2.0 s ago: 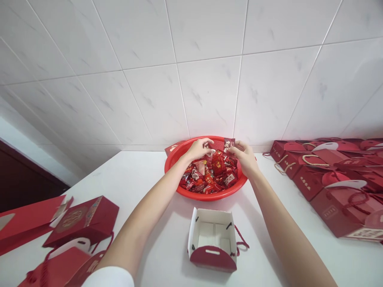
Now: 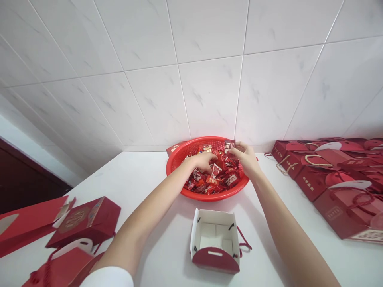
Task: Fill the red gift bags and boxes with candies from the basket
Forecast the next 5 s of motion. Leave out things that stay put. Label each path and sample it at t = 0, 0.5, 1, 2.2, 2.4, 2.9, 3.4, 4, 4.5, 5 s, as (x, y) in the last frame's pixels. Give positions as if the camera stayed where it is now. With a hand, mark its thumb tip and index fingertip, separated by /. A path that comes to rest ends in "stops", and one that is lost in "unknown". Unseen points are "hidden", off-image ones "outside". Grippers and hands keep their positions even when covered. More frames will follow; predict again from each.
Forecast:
red and white wrapped candy: (215, 168) (218, 172) (214, 149) hidden hidden hidden hidden hidden hidden hidden
dark red wrapped candy: hidden hidden hidden (224, 156) (221, 147) (221, 144) (221, 145) (219, 147) hidden hidden
left hand: (211, 174)/(218, 163) (214, 178)/(216, 169) (214, 154)/(219, 147) (224, 153)/(227, 153) (222, 147)/(224, 143) (223, 143)/(223, 138) (226, 150)/(223, 139) (229, 155)/(224, 145) (224, 179)/(221, 175) (222, 181)/(224, 177)
right hand: (228, 150)/(230, 148) (228, 150)/(230, 148) (230, 147)/(233, 146) (234, 143)/(236, 144) (234, 143)/(236, 144) (230, 145)/(231, 146) (230, 144)/(232, 146) (227, 148)/(229, 150) (231, 145)/(233, 147) (229, 145)/(231, 147)

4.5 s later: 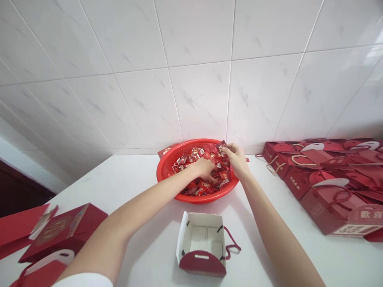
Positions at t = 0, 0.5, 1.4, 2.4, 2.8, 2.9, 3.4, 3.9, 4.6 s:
left hand: (216, 182)/(213, 177) (213, 183)/(216, 180) (215, 173)/(216, 171) (215, 169)/(218, 163) (227, 176)/(223, 180) (228, 181)/(221, 182) (214, 165)/(217, 163) (212, 159)/(221, 152) (212, 178)/(216, 176)
right hand: (221, 147)/(223, 149) (219, 147)/(221, 150) (220, 147)/(223, 149) (224, 146)/(225, 148) (223, 148)/(224, 149) (223, 148)/(224, 149) (229, 144)/(229, 146) stops

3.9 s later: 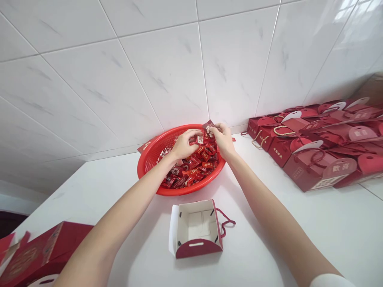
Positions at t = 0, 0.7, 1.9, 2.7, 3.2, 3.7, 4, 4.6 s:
dark red candy packet with white label: (209, 128) (208, 128) (207, 129) (207, 130) (206, 129) (207, 130) (203, 140) hidden
red plastic basket of candies: (182, 159) (182, 159) (182, 159) (182, 159) (182, 159) (182, 159) (182, 159) (193, 160)
left hand: (195, 146)/(204, 137) (199, 165)/(203, 162) (198, 151)/(201, 148) (198, 169)/(203, 165) (188, 152)/(197, 145) (192, 185)/(195, 176) (195, 184)/(191, 176) (197, 185)/(194, 176)
right hand: (210, 127)/(210, 129) (209, 128)/(210, 130) (208, 129)/(208, 130) (207, 129)/(207, 130) (206, 129)/(207, 131) (207, 130)/(208, 132) (202, 140)/(203, 141) (205, 164)/(205, 165)

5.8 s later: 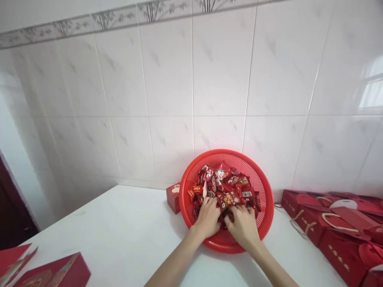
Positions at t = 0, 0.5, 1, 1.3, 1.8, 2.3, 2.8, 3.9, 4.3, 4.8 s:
dark red candy packet with white label: hidden hidden (239, 217) (237, 205) (236, 203) (241, 201) (241, 203) hidden hidden hidden
red plastic basket of candies: (226, 201) (226, 199) (228, 220) (227, 227) stops
pink-red snack packet with black character: hidden hidden hidden hidden hidden (223, 201) (225, 199) (225, 198) (235, 191) (234, 193)
small pink candy packet with black character: hidden hidden (219, 258) (219, 258) (219, 258) (219, 258) (219, 258) (219, 258) (223, 255) (220, 203)
left hand: (218, 219)/(220, 213) (218, 227)/(223, 227) (200, 228)/(202, 224) (203, 230)/(210, 231) (212, 241)/(219, 233) (219, 201)/(217, 203) (217, 199)/(220, 194) (223, 198)/(218, 182) (225, 269)/(236, 267) (225, 209)/(221, 218)
right hand: (230, 213)/(228, 216) (237, 221)/(240, 226) (241, 219)/(247, 224) (238, 204)/(239, 208) (237, 204)/(239, 207) (240, 198)/(242, 203) (240, 200)/(242, 205) (233, 206)/(239, 208) (241, 198)/(246, 202) (239, 199)/(245, 204)

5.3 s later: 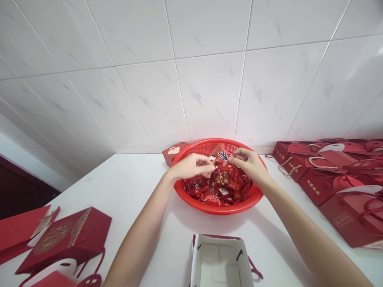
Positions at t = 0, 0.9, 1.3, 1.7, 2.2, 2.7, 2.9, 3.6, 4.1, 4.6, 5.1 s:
dark red candy packet with white label: hidden hidden hidden hidden (233, 157) (233, 156) (233, 155) (234, 156) (238, 157) (245, 159) (240, 161)
pink-red snack packet with black character: (222, 154) (224, 153) (222, 155) (222, 155) (219, 171) hidden hidden hidden hidden hidden hidden
small pink candy packet with black character: (212, 160) (212, 152) (212, 155) (208, 153) (207, 160) hidden hidden hidden hidden hidden hidden
red snack packet with white patterned label: hidden hidden hidden hidden hidden hidden hidden hidden hidden (226, 182) (220, 166)
left hand: (217, 171)/(213, 174) (211, 153)/(211, 145) (216, 156)/(216, 152) (213, 157)/(212, 151) (206, 164)/(212, 155) (210, 201)/(224, 190) (210, 203)/(222, 194) (213, 206)/(222, 202) (215, 204)/(220, 206) (227, 179)/(226, 179) (219, 164)/(217, 158)
right hand: (227, 158)/(233, 160) (228, 156)/(234, 159) (227, 158)/(233, 160) (226, 158)/(233, 161) (229, 157)/(235, 160) (228, 155)/(233, 159) (228, 156)/(233, 159) (230, 154)/(233, 158) (236, 152)/(239, 158) (241, 151)/(243, 158) (236, 154)/(239, 161)

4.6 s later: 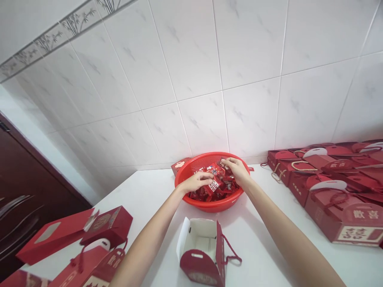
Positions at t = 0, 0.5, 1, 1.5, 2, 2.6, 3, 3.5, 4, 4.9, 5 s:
red snack packet with white patterned label: (214, 184) (210, 173) (208, 175) (203, 178) hidden hidden hidden hidden hidden hidden hidden
left hand: (214, 181)/(215, 183) (208, 170)/(209, 166) (205, 171)/(207, 163) (200, 172)/(206, 167) (210, 191)/(217, 193) (216, 189)/(218, 189) (211, 182)/(219, 182) (215, 201)/(220, 202) (214, 177)/(216, 175) (222, 197)/(230, 191) (223, 199)/(233, 189)

